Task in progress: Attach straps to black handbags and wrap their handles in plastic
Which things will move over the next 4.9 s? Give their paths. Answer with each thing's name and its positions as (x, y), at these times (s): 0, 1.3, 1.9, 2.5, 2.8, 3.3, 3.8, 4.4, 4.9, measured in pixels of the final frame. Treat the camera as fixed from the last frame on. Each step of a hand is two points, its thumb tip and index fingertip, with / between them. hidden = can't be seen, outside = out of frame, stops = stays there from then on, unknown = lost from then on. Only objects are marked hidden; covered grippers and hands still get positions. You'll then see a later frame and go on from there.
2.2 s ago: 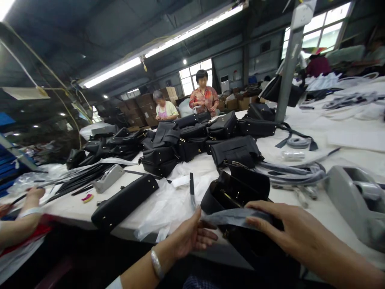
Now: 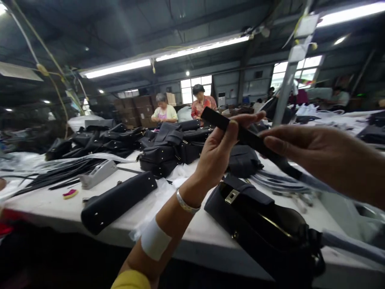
black handbag with gold zipper: (262, 233) (262, 233) (262, 233) (258, 226) (258, 223) (256, 212) (252, 211) (253, 219) (255, 227)
black strap with plastic sleeve: (259, 144) (259, 183) (267, 182) (268, 185) (274, 185) (265, 183) (254, 183) (254, 176) (272, 157)
left hand: (238, 124)/(260, 116) (237, 191)/(242, 188) (250, 179)/(255, 177) (250, 200)/(258, 196) (247, 188)/(250, 177) (234, 164)/(237, 157) (226, 160)/(232, 155) (256, 185)/(261, 179) (270, 189)/(271, 183)

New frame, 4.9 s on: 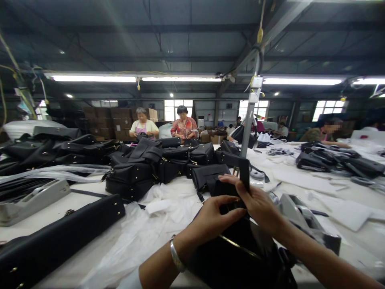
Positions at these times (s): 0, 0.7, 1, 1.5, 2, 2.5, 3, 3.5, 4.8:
black handbag with gold zipper: (235, 253) (238, 251) (240, 258) (239, 258) (238, 260) (238, 262) (238, 261) (237, 257) (237, 260)
black strap with plastic sleeve: (244, 178) (270, 186) (278, 196) (278, 195) (265, 204) (268, 202) (271, 200) (274, 201) (262, 216)
left hand: (244, 209)/(245, 203) (250, 216)/(253, 210) (251, 217)/(251, 207) (250, 217)/(253, 207) (253, 217)/(258, 207) (253, 210)/(259, 210) (255, 216)/(257, 210) (250, 214)/(249, 213) (237, 216)/(235, 205)
right hand: (235, 181)/(221, 180) (288, 172)/(271, 172) (248, 205)/(244, 200) (266, 196)/(260, 197) (273, 197)/(273, 196) (275, 196)/(273, 195) (272, 195)/(267, 192) (278, 195)/(276, 185) (276, 218)/(297, 233)

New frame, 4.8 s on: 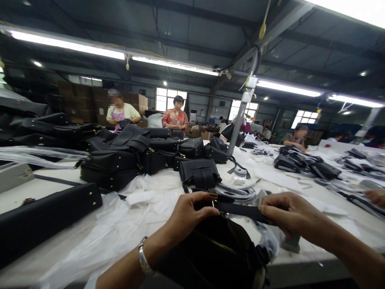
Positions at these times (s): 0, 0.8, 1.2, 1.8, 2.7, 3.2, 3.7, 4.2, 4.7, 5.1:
black handbag with gold zipper: (217, 253) (212, 251) (210, 248) (211, 246) (204, 239) (199, 248) (212, 255) (215, 256) (214, 256) (217, 257)
black strap with plastic sleeve: (244, 210) (214, 207) (202, 207) (202, 194) (194, 190) (212, 143) (225, 184) (203, 215) (198, 220) (198, 218)
left hand: (220, 210)/(220, 199) (212, 215)/(211, 198) (165, 206)/(164, 203) (193, 206)/(196, 196) (187, 191)/(187, 188) (182, 173)/(189, 170) (198, 221)/(201, 209) (198, 222)/(196, 211) (200, 228)/(198, 214) (193, 219)/(196, 213)
right hand: (256, 212)/(273, 227) (216, 214)/(216, 208) (220, 210)/(223, 207) (219, 189)/(212, 182) (203, 192)/(203, 197) (218, 156)/(219, 168) (229, 186)/(235, 198) (206, 210)/(214, 225) (198, 216)/(209, 229) (200, 223)/(197, 209)

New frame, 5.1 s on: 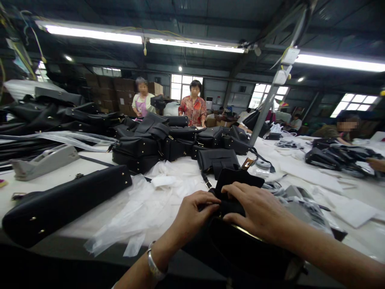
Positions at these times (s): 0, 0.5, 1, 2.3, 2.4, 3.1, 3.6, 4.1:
black handbag with gold zipper: (250, 247) (249, 250) (239, 243) (235, 239) (238, 235) (252, 231) (259, 233) (258, 231)
black strap with plastic sleeve: (226, 207) (225, 207) (208, 206) (220, 187) (218, 184) (255, 197) (256, 200) (254, 201)
left hand: (220, 207)/(224, 202) (221, 205)/(222, 201) (173, 202)/(171, 198) (209, 198)/(206, 195) (211, 197)/(208, 194) (226, 215)/(228, 215) (232, 218)/(231, 217) (230, 220)/(231, 218)
right hand: (227, 211)/(223, 198) (224, 210)/(220, 206) (223, 213)/(218, 207) (209, 202)/(206, 202) (214, 201)/(207, 199) (235, 216)/(232, 218) (236, 223)/(229, 210) (235, 216)/(232, 218)

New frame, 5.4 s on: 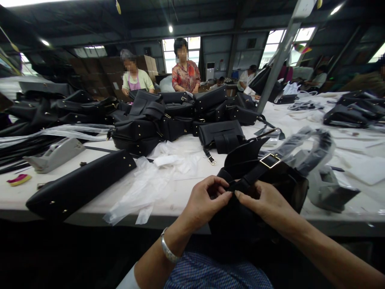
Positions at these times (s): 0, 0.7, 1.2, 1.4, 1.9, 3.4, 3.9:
black handbag with gold zipper: (256, 201) (258, 198) (257, 206) (257, 211) (285, 218) (289, 216) (275, 218)
black strap with plastic sleeve: (256, 173) (257, 175) (271, 159) (274, 153) (291, 147) (293, 147) (267, 161)
left hand: (232, 194)/(228, 187) (228, 198)/(225, 195) (240, 164)/(242, 163) (263, 148)/(264, 154) (331, 126)/(292, 153) (273, 154)/(276, 156) (238, 172)/(244, 171)
right hand: (234, 193)/(232, 191) (231, 196)/(230, 196) (260, 168)/(246, 158) (258, 170)/(248, 158) (281, 155)/(250, 151) (270, 167)/(245, 164) (254, 190)/(243, 171)

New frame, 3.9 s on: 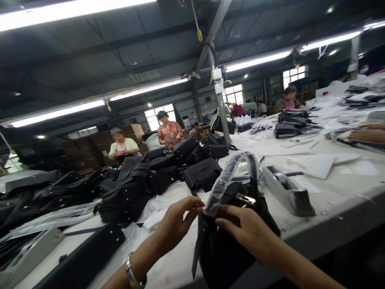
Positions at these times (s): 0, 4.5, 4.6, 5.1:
black handbag with gold zipper: (236, 241) (224, 211) stops
black strap with plastic sleeve: (218, 193) (213, 177) stops
small clear plastic sleeve: hidden (158, 219) (169, 219) (204, 264)
left hand: (201, 209)/(206, 206) (159, 222)/(161, 220) (163, 227)/(167, 226) (194, 248)/(185, 225)
right hand: (215, 220)/(206, 207) (199, 268)/(194, 269) (200, 261)/(193, 253) (201, 260)/(200, 263)

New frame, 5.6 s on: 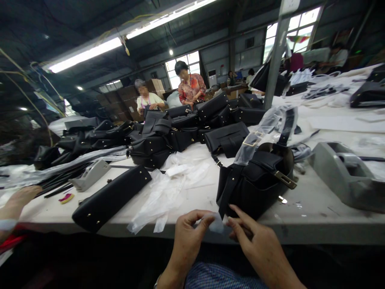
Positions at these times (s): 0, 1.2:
black strap with plastic sleeve: (251, 144) (239, 168)
small clear plastic sleeve: (217, 225) (203, 254)
left hand: (214, 216)/(215, 218) (209, 238)/(211, 238)
right hand: (230, 219)/(227, 206) (217, 207)/(219, 224)

